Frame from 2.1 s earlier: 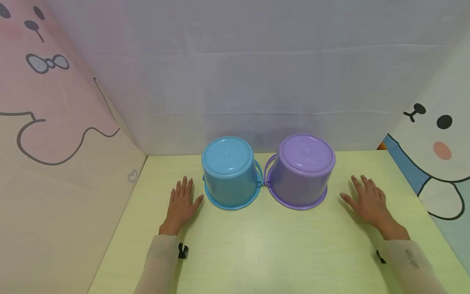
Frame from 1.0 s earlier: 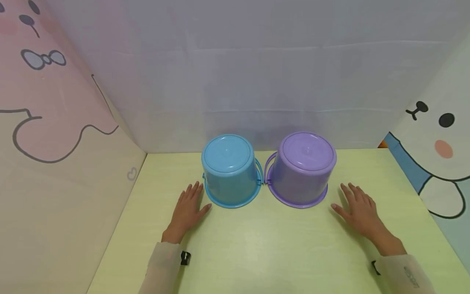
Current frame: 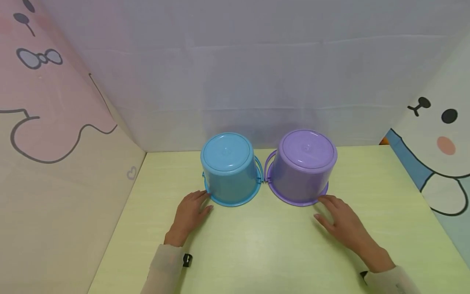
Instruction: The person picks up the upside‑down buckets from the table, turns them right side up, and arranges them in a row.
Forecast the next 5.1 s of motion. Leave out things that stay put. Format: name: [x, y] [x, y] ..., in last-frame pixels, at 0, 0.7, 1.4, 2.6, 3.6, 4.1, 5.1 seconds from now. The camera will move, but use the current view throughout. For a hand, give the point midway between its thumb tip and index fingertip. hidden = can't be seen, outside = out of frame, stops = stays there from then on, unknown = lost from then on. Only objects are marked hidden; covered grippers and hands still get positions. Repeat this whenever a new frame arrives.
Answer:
right hand: [314, 207] [275, 212] [255, 205] [251, 204] [252, 202] [252, 202] [250, 199]

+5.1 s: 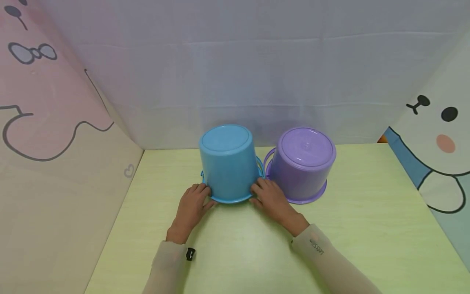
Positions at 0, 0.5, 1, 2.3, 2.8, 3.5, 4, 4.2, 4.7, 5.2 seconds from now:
blue plastic bucket: [230, 164] [230, 163] [231, 161] [230, 157] [230, 153] [229, 155] [229, 158] [229, 158] [229, 159] [229, 162]
left hand: [211, 201] [211, 200] [211, 198] [207, 189] [204, 184] [204, 180] stops
right hand: [250, 197] [251, 195] [251, 194] [253, 186] [254, 181] [253, 178] [253, 177] stops

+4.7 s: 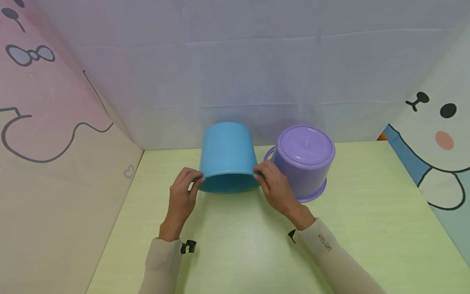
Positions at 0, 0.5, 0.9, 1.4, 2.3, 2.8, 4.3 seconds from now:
blue plastic bucket: [228, 158] [229, 161] [229, 164] [227, 164] [226, 164] [226, 165] [226, 169]
left hand: [202, 178] [202, 177] [202, 176] [198, 177] [195, 177] [193, 177] [191, 172]
right hand: [253, 174] [253, 173] [253, 173] [261, 175] [257, 185] [256, 188] [258, 182]

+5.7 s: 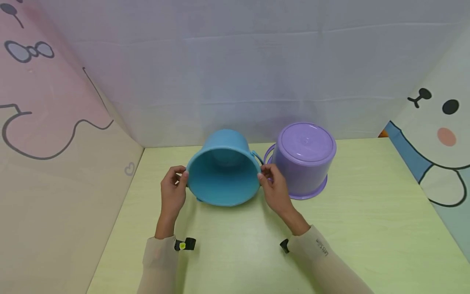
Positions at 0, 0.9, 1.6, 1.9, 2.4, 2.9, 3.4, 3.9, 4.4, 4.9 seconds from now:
blue plastic bucket: [224, 168] [224, 168] [225, 165] [225, 164] [225, 161] [223, 161] stops
left hand: [186, 171] [186, 167] [186, 165] [186, 163] [186, 161] [185, 161] [185, 159] stops
right hand: [258, 172] [260, 167] [260, 162] [260, 162] [259, 157] [258, 155] [256, 151] [257, 149] stops

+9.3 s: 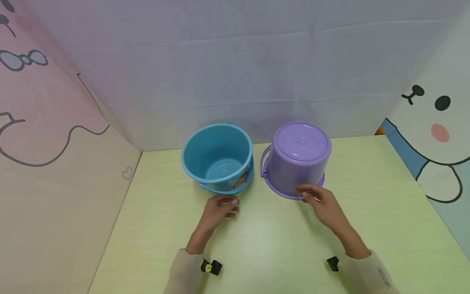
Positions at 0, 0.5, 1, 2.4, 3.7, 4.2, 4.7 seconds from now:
left hand: [235, 201] [247, 199] [255, 197] [277, 199] [281, 203] stops
right hand: [298, 191] [309, 191] [317, 191] [318, 195] [312, 201] [309, 203] [308, 207]

